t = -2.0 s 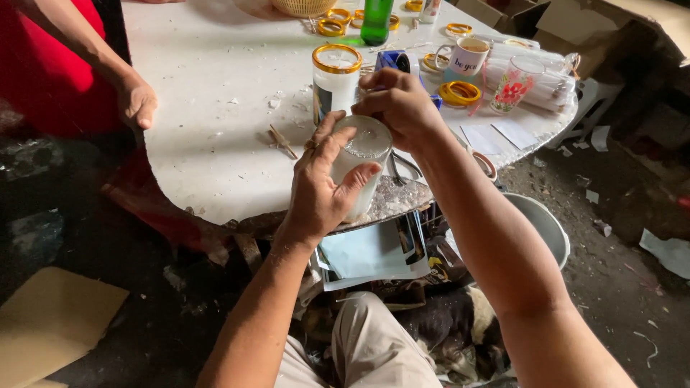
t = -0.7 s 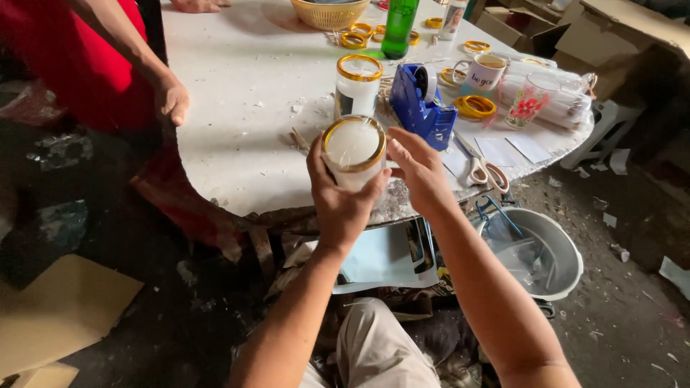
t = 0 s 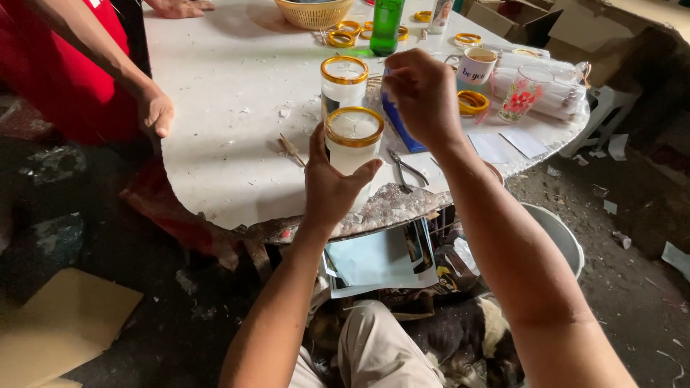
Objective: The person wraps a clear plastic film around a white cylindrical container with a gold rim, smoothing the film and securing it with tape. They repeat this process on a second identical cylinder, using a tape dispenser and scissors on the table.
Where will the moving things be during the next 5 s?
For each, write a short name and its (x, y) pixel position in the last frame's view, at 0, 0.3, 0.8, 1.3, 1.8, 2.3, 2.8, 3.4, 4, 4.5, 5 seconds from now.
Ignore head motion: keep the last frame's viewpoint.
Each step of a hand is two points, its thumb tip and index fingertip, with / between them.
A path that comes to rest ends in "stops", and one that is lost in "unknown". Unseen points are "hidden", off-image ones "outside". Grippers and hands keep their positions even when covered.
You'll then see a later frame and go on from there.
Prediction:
white cylinder with gold rim, wrapped in clear film: (353, 157) (352, 156) (345, 158) (345, 152) (346, 150) (346, 149) (346, 148) (344, 148) (339, 147) stops
left hand: (378, 164)/(332, 121) (377, 164)/(334, 121) (367, 161)/(307, 99) (364, 153)/(312, 101) (371, 140)/(302, 92) (370, 142)/(314, 95) (365, 145)/(317, 99) (364, 145)/(310, 97) (369, 144)/(305, 95) (359, 145)/(304, 101) (359, 147)/(303, 103)
right hand: (384, 81)/(385, 68) (368, 87)/(383, 96) (380, 122)/(387, 135) (379, 131)/(377, 147) (366, 145)/(364, 157) (450, 87)/(450, 84) (448, 105)/(455, 89) (444, 129)/(435, 103) (359, 169)/(341, 126) (330, 171)/(325, 138) (344, 165)/(332, 154)

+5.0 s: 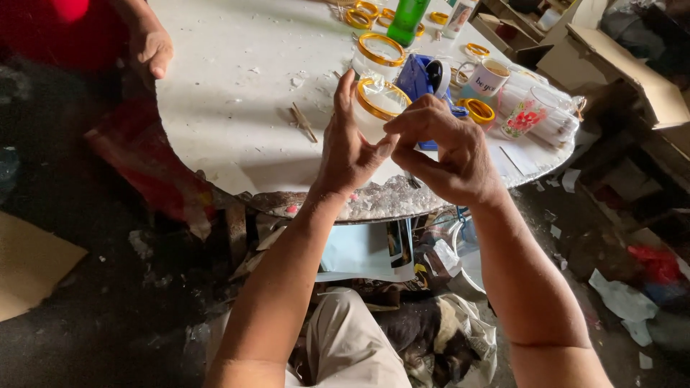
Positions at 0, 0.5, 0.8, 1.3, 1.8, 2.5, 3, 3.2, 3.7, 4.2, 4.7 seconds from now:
white cylinder with gold rim, wrapped in clear film: (373, 125) (372, 126) (373, 125) (379, 127) (378, 131) (380, 145) (379, 144) (380, 145) (376, 137) stops
left hand: (398, 131)/(347, 72) (403, 132)/(347, 71) (404, 132)/(345, 71) (405, 132)/(350, 72) (403, 133)/(353, 73) (407, 155)/(358, 66) (396, 156)/(374, 69) (405, 162)/(360, 69) (381, 147)/(355, 72) (406, 142)/(342, 64) (404, 127)/(355, 65)
right hand: (396, 147)/(389, 132) (393, 126)/(389, 110) (378, 127)/(386, 95) (406, 141)/(410, 118) (408, 121)/(429, 103) (413, 94)/(419, 70) (414, 99)/(419, 132) (420, 115)/(420, 130) (420, 124)/(415, 139) (404, 130)/(400, 145) (456, 106)/(449, 115)

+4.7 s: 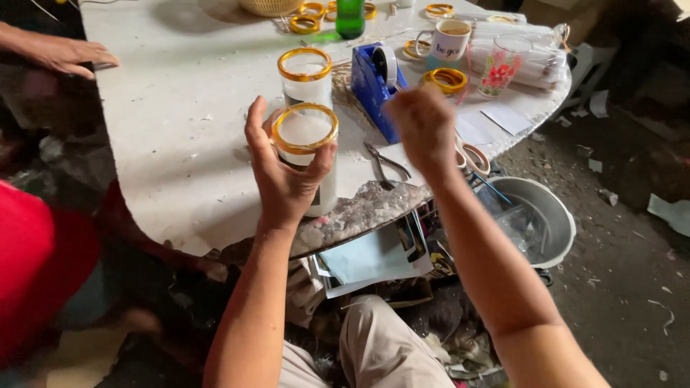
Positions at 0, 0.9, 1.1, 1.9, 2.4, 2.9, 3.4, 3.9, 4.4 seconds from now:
right hand: (392, 98)/(389, 110) (420, 116)/(414, 86) (420, 113)/(410, 89) (348, 184)/(331, 142) (329, 193)/(307, 156) (341, 162)/(322, 131) (300, 167)/(284, 143) (374, 163)/(369, 124) (337, 166)/(318, 122)

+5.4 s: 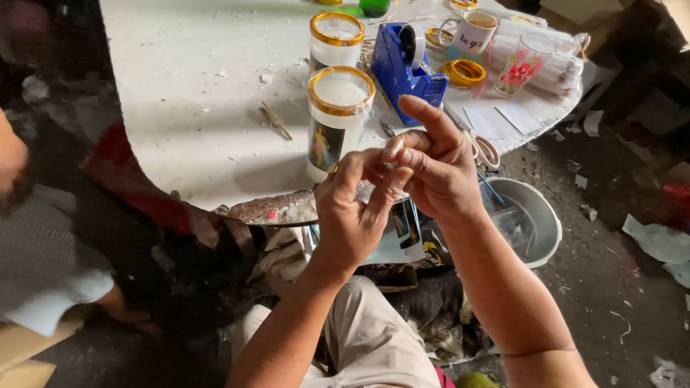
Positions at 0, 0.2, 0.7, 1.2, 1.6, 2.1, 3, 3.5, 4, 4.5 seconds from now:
left hand: (411, 177)/(389, 154) (391, 170)/(389, 167) (379, 173)/(337, 132) (375, 100)/(305, 65) (367, 116)/(306, 73) (371, 117)/(298, 75) (346, 115)/(293, 77) (361, 116)/(292, 76) (352, 171)/(321, 138) (376, 202)/(377, 199)
right hand: (398, 157)/(406, 99) (402, 161)/(405, 106) (427, 187)/(424, 143) (439, 180)/(436, 148) (426, 140)/(430, 99) (356, 119)/(340, 93) (311, 134)/(297, 111) (396, 146)/(390, 117) (422, 156)/(422, 112) (387, 188)/(388, 147)

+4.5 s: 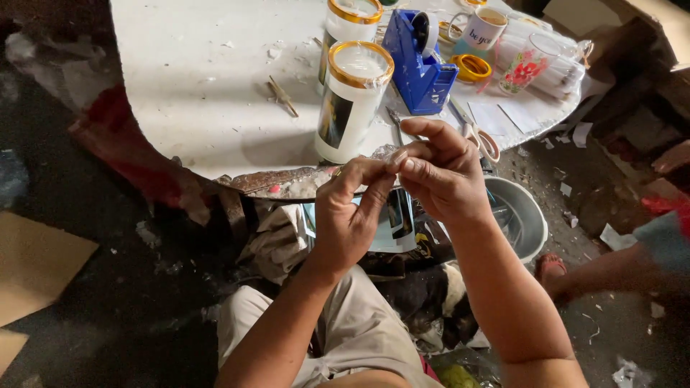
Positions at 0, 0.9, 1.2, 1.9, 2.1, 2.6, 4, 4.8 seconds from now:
left hand: (392, 175)/(393, 172) (404, 211)/(398, 188) (370, 165)/(370, 143) (387, 181)/(390, 177) (385, 173)/(386, 170) (390, 72)/(322, 26) (377, 91)/(312, 45) (383, 94)/(317, 42)
right hand: (400, 165)/(404, 125) (417, 184)/(408, 153) (406, 193)/(398, 163) (404, 201)/(401, 173) (406, 195)/(401, 170) (419, 200)/(416, 174) (351, 91)/(351, 62) (394, 95)/(388, 83)

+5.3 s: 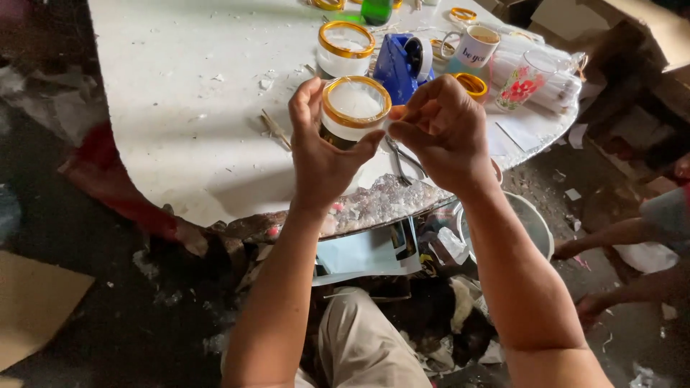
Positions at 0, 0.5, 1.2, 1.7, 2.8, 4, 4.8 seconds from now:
white cylinder with gold rim, wrapped in clear film: (351, 129) (352, 140) (348, 143) stops
left hand: (384, 133)/(313, 79) (369, 149)/(333, 83) (354, 147)/(316, 77) (392, 191)/(354, 149) (449, 103)/(453, 112) (454, 117)/(457, 126) (456, 158)/(458, 155)
right hand: (387, 126)/(408, 107) (387, 132)/(393, 84) (382, 135)/(385, 108) (472, 77)/(477, 68) (477, 229)/(496, 221) (447, 102)/(445, 89) (472, 166)/(473, 134)

